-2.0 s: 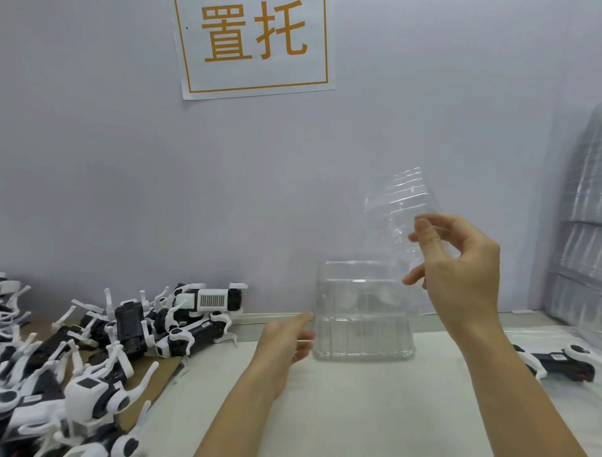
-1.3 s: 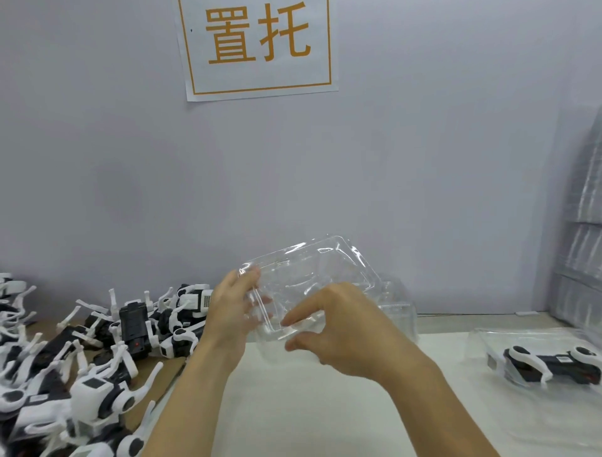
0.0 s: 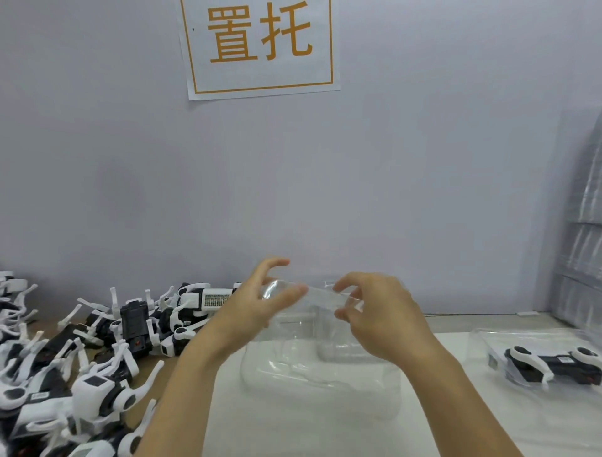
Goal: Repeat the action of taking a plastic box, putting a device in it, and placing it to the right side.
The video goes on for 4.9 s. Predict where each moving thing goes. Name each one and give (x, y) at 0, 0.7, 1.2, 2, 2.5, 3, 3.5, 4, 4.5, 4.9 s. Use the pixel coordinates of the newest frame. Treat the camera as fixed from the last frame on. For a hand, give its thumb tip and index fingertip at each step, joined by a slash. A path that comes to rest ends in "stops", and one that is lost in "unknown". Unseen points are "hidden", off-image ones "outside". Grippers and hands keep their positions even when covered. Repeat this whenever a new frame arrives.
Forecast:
clear plastic tray: (318, 347) (324, 298) (305, 306) (316, 407) (316, 407) (316, 407) (316, 407) (316, 407) (325, 402) (326, 404)
black and white robot dog toy: (186, 337) (186, 337) (186, 337) (204, 333) (213, 336) (256, 288) (315, 307) (367, 295) (348, 304) (317, 333)
left hand: (302, 284)/(297, 263) (279, 251)/(257, 239) (248, 295)/(269, 278) (213, 342)/(204, 334) (197, 323)/(208, 327) (237, 264)/(248, 271) (303, 272)/(313, 279) (295, 277)/(304, 271) (289, 357)/(291, 351) (290, 349)/(300, 354)
right hand: (340, 304)/(334, 283) (364, 286)/(364, 275) (355, 266)/(384, 246) (363, 352)/(356, 337) (355, 354)/(351, 339) (321, 307)/(330, 277) (316, 328)/(313, 278) (363, 297)/(355, 297) (338, 301)/(335, 301) (308, 347)/(311, 343)

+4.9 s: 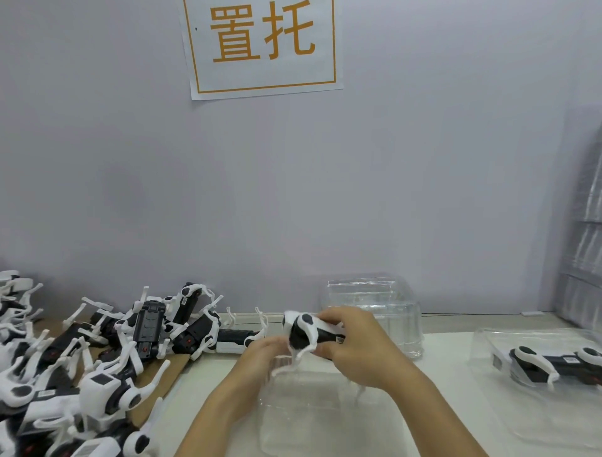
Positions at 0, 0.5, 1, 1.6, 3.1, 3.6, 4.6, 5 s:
clear plastic tray: (329, 403) (332, 403) (334, 401) (335, 401) (339, 397) stops
black and white robot dog toy: (322, 333) (323, 346) (327, 356) (332, 369) stops
left hand: (293, 348)/(303, 354) (289, 348)/(298, 355) (296, 336)/(307, 350) (303, 363)/(302, 347) (321, 357)/(308, 360) (315, 339)/(311, 347) (301, 336)/(305, 335) (299, 337)/(305, 335)
right hand: (312, 346)/(314, 342) (333, 347)/(323, 347) (324, 364)/(316, 345) (326, 367)/(314, 341) (353, 357)/(358, 348) (323, 350)/(326, 329) (358, 364)/(358, 350) (347, 351)/(344, 338)

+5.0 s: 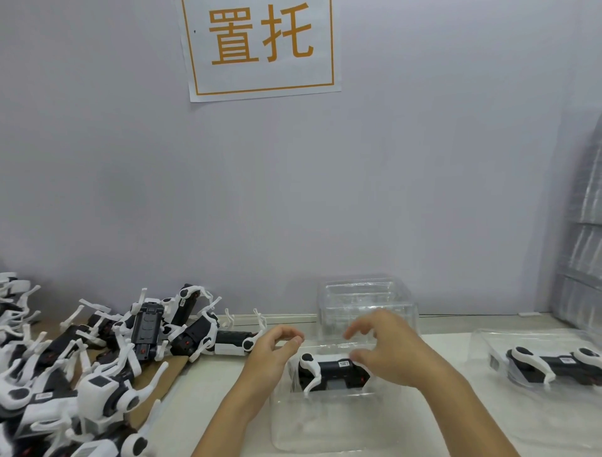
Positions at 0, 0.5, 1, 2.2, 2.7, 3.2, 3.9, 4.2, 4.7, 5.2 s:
clear plastic tray: (338, 396) (334, 398) (336, 396) (344, 300) (332, 281) (267, 274) (345, 398) (548, 383) stops
black and white robot dog toy: (333, 373) (328, 374) (333, 372) (336, 282) (321, 274) (270, 266) (348, 371) (559, 371) stops
left hand: (298, 338)/(304, 336) (293, 345)/(303, 338) (294, 350)/(298, 339) (353, 344)/(346, 273) (351, 324)/(331, 262) (224, 273)/(274, 276) (367, 407)/(361, 346) (298, 302)/(304, 303) (250, 324)/(257, 320) (271, 338)/(282, 337)
right hand: (345, 352)/(342, 339) (297, 377)/(295, 352) (359, 341)/(363, 331) (391, 269)/(378, 260) (400, 264)/(392, 246) (400, 270)/(385, 255) (423, 264)/(408, 248) (364, 289)/(345, 282) (281, 358)/(281, 337) (320, 361)/(320, 351)

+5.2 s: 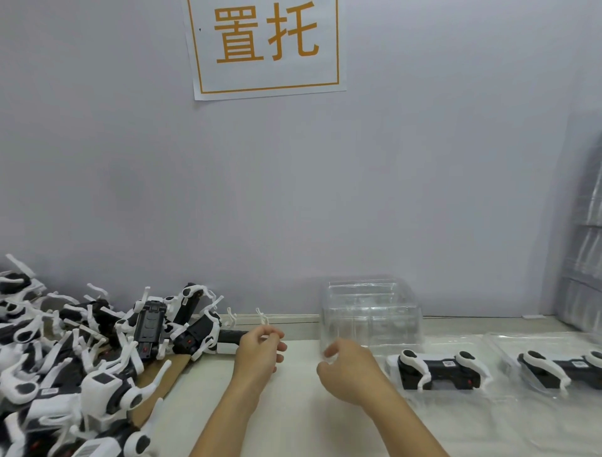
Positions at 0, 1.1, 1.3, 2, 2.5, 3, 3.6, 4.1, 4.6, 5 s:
stack of clear plastic trays: (371, 318) (368, 327) (359, 337) (348, 341) (347, 340) (354, 328) (373, 329) (422, 330) stops
clear plastic tray: hidden hidden (362, 311) (333, 268) (325, 259) (385, 222) (366, 190) (300, 276) (295, 381) (317, 401)
left hand: (273, 338)/(284, 337) (284, 348)/(294, 349) (303, 339)/(304, 346) (295, 307)/(305, 302) (288, 298)/(298, 296) (307, 329)/(314, 338) (334, 337)/(318, 323) (259, 326)/(267, 320) (223, 318)/(241, 325) (300, 351)/(297, 355)
right hand: (323, 362)/(322, 352) (357, 335)/(355, 309) (354, 324)/(350, 313) (345, 283)/(343, 271) (366, 257)/(363, 253) (417, 227)/(413, 224) (412, 204)/(401, 200) (331, 265)/(322, 272) (317, 386)/(325, 374) (303, 405)/(302, 392)

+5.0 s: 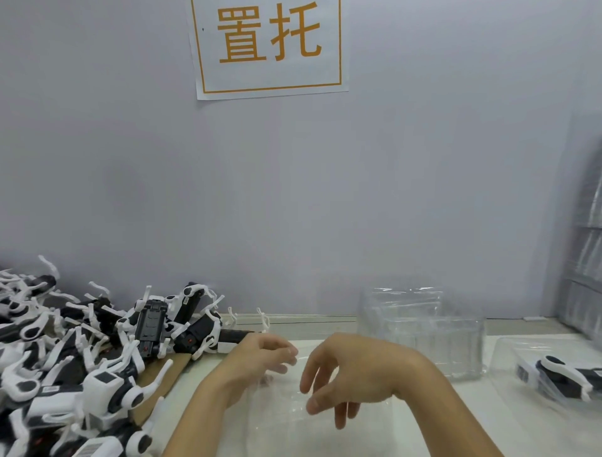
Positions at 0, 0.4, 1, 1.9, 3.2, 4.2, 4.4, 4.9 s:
black and white robot dog toy: (237, 341) (237, 341) (237, 341) (357, 288) (310, 350) (316, 363) (316, 368) (317, 375)
left hand: (301, 351)/(298, 354) (289, 349)/(296, 350) (271, 341)/(284, 328) (318, 309)/(332, 320) (288, 347)/(299, 348) (292, 340)/(299, 342) (293, 353)/(300, 342) (283, 367)/(293, 350)
right hand: (305, 404)/(303, 392) (339, 374)/(335, 345) (366, 380)/(358, 357) (359, 271)/(336, 292) (314, 363)/(311, 348) (311, 371)/(317, 350) (311, 370)/(314, 349) (313, 378)/(312, 354)

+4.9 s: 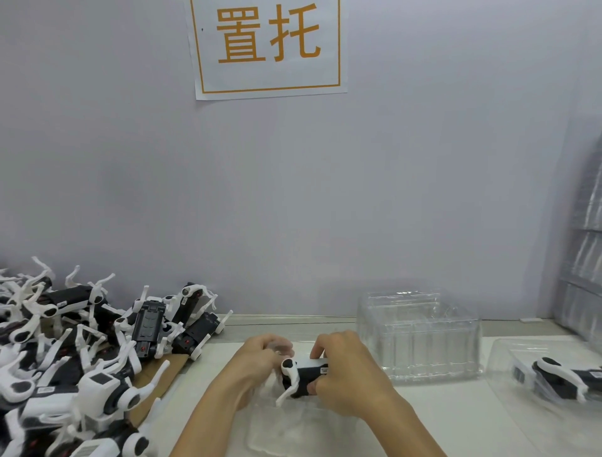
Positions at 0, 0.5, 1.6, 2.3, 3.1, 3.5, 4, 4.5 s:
clear plastic tray: (313, 407) (315, 408) (320, 406) (320, 404) stops
left hand: (281, 367)/(291, 351) (282, 378)/(295, 353) (301, 369)/(297, 356) (306, 366)/(298, 356) (276, 349)/(287, 343) stops
right hand: (310, 379)/(310, 355) (309, 380)/(309, 354) (338, 362)/(344, 355) (347, 366)/(352, 350) (282, 375)/(281, 356) (287, 365)/(285, 358) (362, 360)/(344, 354) (305, 358)/(299, 354)

